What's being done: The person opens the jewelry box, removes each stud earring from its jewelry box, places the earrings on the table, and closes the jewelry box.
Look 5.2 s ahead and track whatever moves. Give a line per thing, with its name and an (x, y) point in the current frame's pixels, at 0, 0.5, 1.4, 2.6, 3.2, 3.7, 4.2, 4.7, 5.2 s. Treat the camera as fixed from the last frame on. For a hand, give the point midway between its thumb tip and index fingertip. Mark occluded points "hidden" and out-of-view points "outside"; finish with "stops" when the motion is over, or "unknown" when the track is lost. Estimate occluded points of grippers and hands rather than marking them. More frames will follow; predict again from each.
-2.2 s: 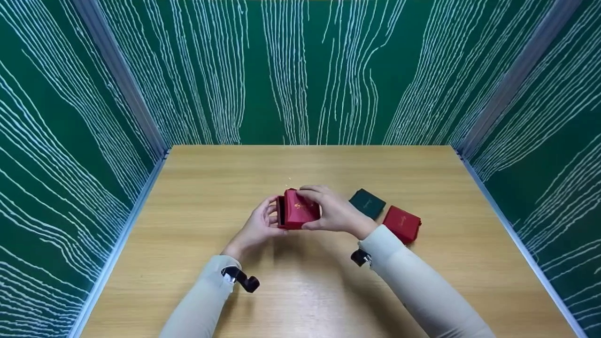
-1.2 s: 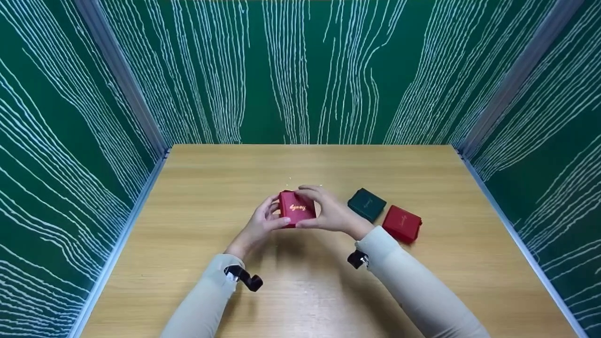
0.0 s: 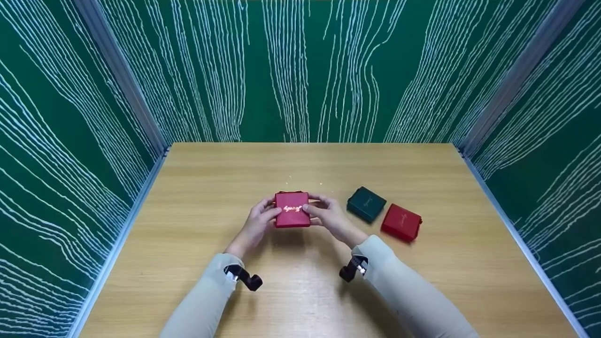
red jewelry box base: (292, 212) (292, 212) (280, 203) (265, 222) stops
red jewelry box lid: (292, 208) (292, 209) (280, 199) (265, 217) stops
left hand: (293, 202) (291, 202) (280, 195) (265, 212) (263, 204) (280, 188) (305, 190) (326, 195) (342, 195)
right hand: (316, 200) (316, 199) (306, 196) (288, 217) (300, 208) (325, 193) (350, 187) (370, 187) (385, 185)

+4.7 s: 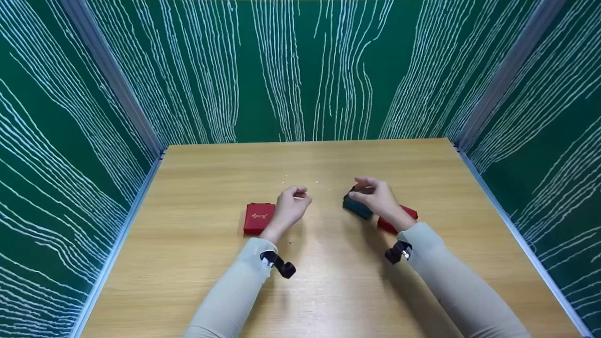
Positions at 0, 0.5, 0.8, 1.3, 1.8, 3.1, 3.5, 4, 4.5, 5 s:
green jewelry box base: (357, 209) (357, 209) (357, 209) (357, 209) (361, 203) (342, 194) (337, 196) (327, 201) (320, 207) (321, 213)
green jewelry box lid: (357, 204) (357, 204) (357, 204) (357, 204) (361, 197) (341, 190) (336, 193) (326, 197) (319, 203) (321, 208)
left hand: (321, 193) (338, 193) (344, 193) (355, 195) (362, 202) (342, 185) (338, 185) (328, 189) (321, 194) (323, 202)
right hand: (365, 184) (380, 181) (383, 180) (378, 188) (377, 190) (363, 183) (360, 184) (353, 187) (339, 200) (333, 210)

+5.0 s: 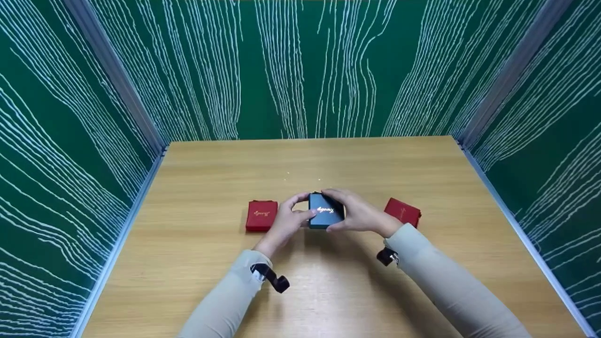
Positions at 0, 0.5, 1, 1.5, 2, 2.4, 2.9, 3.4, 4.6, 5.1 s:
green jewelry box base: (325, 213) (328, 212) (324, 214) (321, 216) (318, 224) (311, 213) (300, 206) stops
green jewelry box lid: (326, 209) (329, 207) (325, 209) (321, 209) (322, 205) (331, 196) (345, 200) (349, 218) (353, 232) (353, 233)
pearl stud earring: hidden hidden hidden hidden hidden (304, 203) (289, 199) stops
left hand: (326, 200) (324, 207) (328, 210) (329, 213) (326, 212) (321, 211) (305, 208) stops
right hand: (335, 208) (339, 205) (334, 207) (331, 209) (332, 203) (341, 196) (354, 198) (359, 216) (361, 232) (361, 232)

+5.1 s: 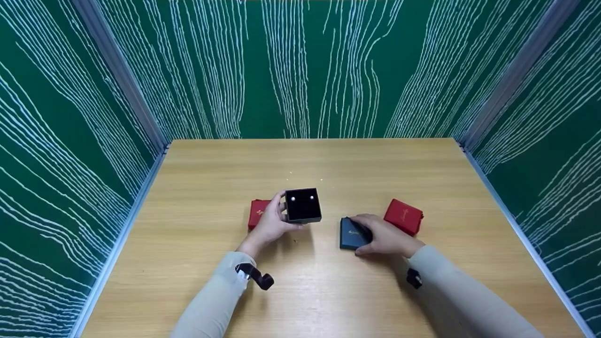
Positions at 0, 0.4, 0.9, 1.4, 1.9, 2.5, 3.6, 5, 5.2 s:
pearl stud earring: (312, 197) (312, 198) (313, 198) (318, 200) (322, 201) (324, 199) (325, 200) (326, 224) (326, 231)
right hand: (364, 232) (362, 212) (354, 199) (343, 198) (334, 198) (333, 199) (335, 200) (338, 225) (337, 231)

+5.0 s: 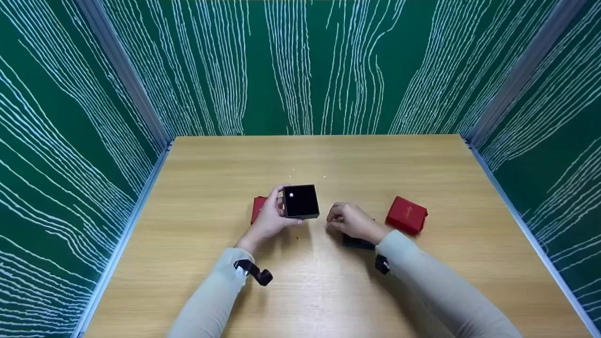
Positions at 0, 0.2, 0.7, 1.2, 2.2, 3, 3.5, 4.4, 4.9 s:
green jewelry box base: (300, 201) (300, 202) (302, 202) (302, 202) (310, 206) (317, 209) stops
pearl stud earring: (291, 194) (291, 195) (291, 196) (293, 195) (301, 198) (308, 201) stops
left hand: (308, 202) (308, 203) (309, 203) (311, 204) (318, 207) (325, 209) stops
right hand: (341, 223) (341, 229) (340, 232) (340, 211) (333, 198) (324, 200) stops

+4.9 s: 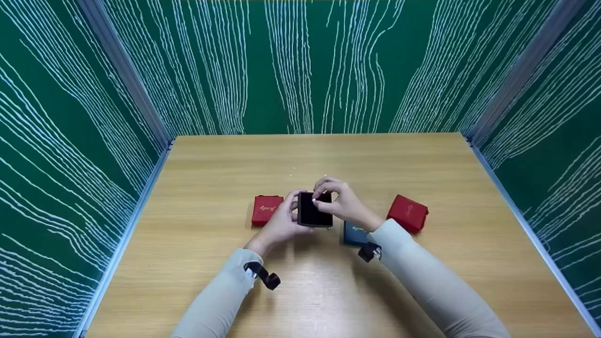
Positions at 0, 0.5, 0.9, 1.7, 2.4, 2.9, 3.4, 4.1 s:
green jewelry box base: (315, 209) (305, 206) (294, 202) (288, 199) (290, 200) (290, 200) (291, 199) (296, 200)
pearl stud earring: (314, 199) (321, 198) (323, 206) (317, 227) (316, 231) stops
left hand: (323, 208) (313, 206) (302, 202) (296, 199) (297, 199) (298, 200) (299, 199) (304, 200)
right hand: (326, 199) (332, 198) (334, 205) (330, 225) (329, 229) (327, 226) (337, 210) (351, 214)

